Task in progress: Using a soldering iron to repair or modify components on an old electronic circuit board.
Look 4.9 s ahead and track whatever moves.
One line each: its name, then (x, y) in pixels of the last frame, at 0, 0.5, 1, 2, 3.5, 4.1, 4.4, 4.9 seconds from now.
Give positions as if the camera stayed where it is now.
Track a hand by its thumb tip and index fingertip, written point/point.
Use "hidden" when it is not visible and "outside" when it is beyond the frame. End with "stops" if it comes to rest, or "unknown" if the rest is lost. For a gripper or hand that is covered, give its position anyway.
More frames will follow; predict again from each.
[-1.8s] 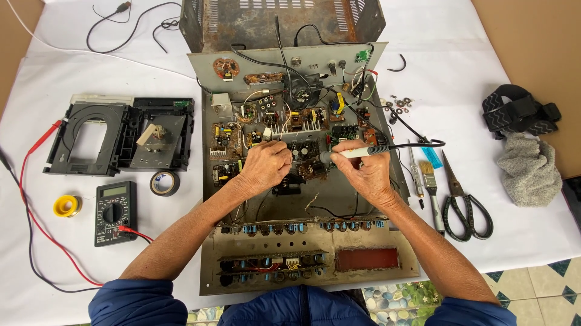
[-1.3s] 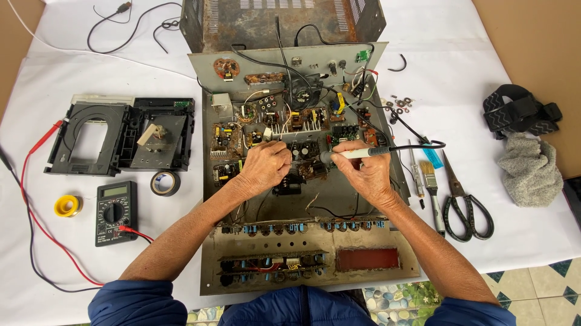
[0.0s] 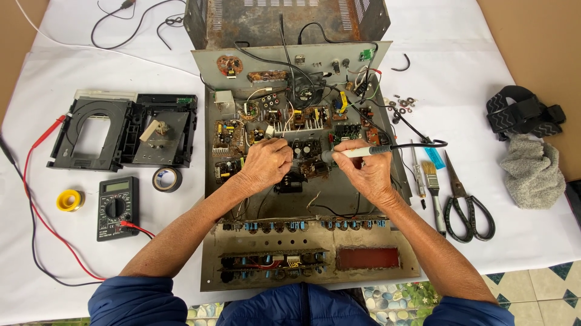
white and grey soldering iron: (356, 153) (356, 153) (355, 153) (356, 152) (354, 152) (347, 154) (343, 156) (338, 164)
thin silver solder wire: (285, 130) (285, 130) (284, 130) (285, 130) (284, 132) (292, 139) stops
right hand: (335, 152)/(336, 148) (335, 152)/(336, 148) (334, 152)/(335, 148) (335, 151)/(336, 148) (334, 152)/(335, 149) (326, 153)/(328, 148) (322, 156)/(324, 152) (316, 161)/(318, 155)

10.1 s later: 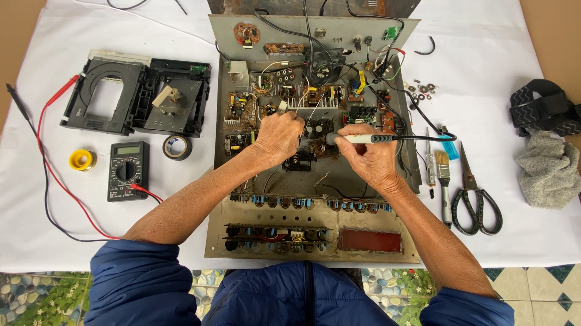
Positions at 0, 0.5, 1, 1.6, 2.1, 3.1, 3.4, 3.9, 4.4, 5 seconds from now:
white and grey soldering iron: (357, 139) (356, 140) (356, 140) (358, 142) (354, 146) (358, 151) (356, 152) (359, 150) stops
thin silver solder wire: (310, 115) (311, 115) (312, 115) (312, 115) (314, 114) (307, 115) (307, 114) (304, 114) (283, 118) (151, 116)
left hand: (294, 140)/(295, 127) (294, 140)/(296, 127) (294, 139)/(297, 128) (295, 138)/(296, 131) (297, 135)/(299, 129) (293, 138)/(294, 130) (293, 138)/(294, 130) (295, 138)/(295, 127) (280, 139)/(274, 134) (175, 134)/(169, 140)
right hand: (337, 135)/(339, 131) (334, 136)/(337, 130) (335, 136)/(337, 131) (336, 135)/(338, 131) (334, 140)/(336, 134) (340, 145)/(342, 137) (336, 147)/(338, 138) (339, 145)/(341, 136) (339, 144)/(341, 137) (340, 149)/(342, 142)

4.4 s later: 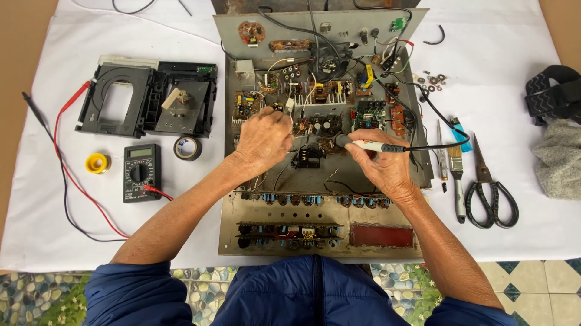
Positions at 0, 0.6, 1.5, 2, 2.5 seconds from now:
white and grey soldering iron: (368, 145) (371, 148) (387, 146) (445, 135) outside
thin silver solder wire: (290, 116) (162, 120) (58, 160) (95, 166) (93, 170)
left hand: (288, 137)/(282, 133) (185, 136)/(180, 142) (102, 164)/(102, 163) (119, 160)/(111, 172) (112, 169)/(115, 194)
right hand: (347, 141)/(350, 133) (349, 145)/(351, 139) (365, 142)/(368, 138) (425, 126)/(423, 124) outside

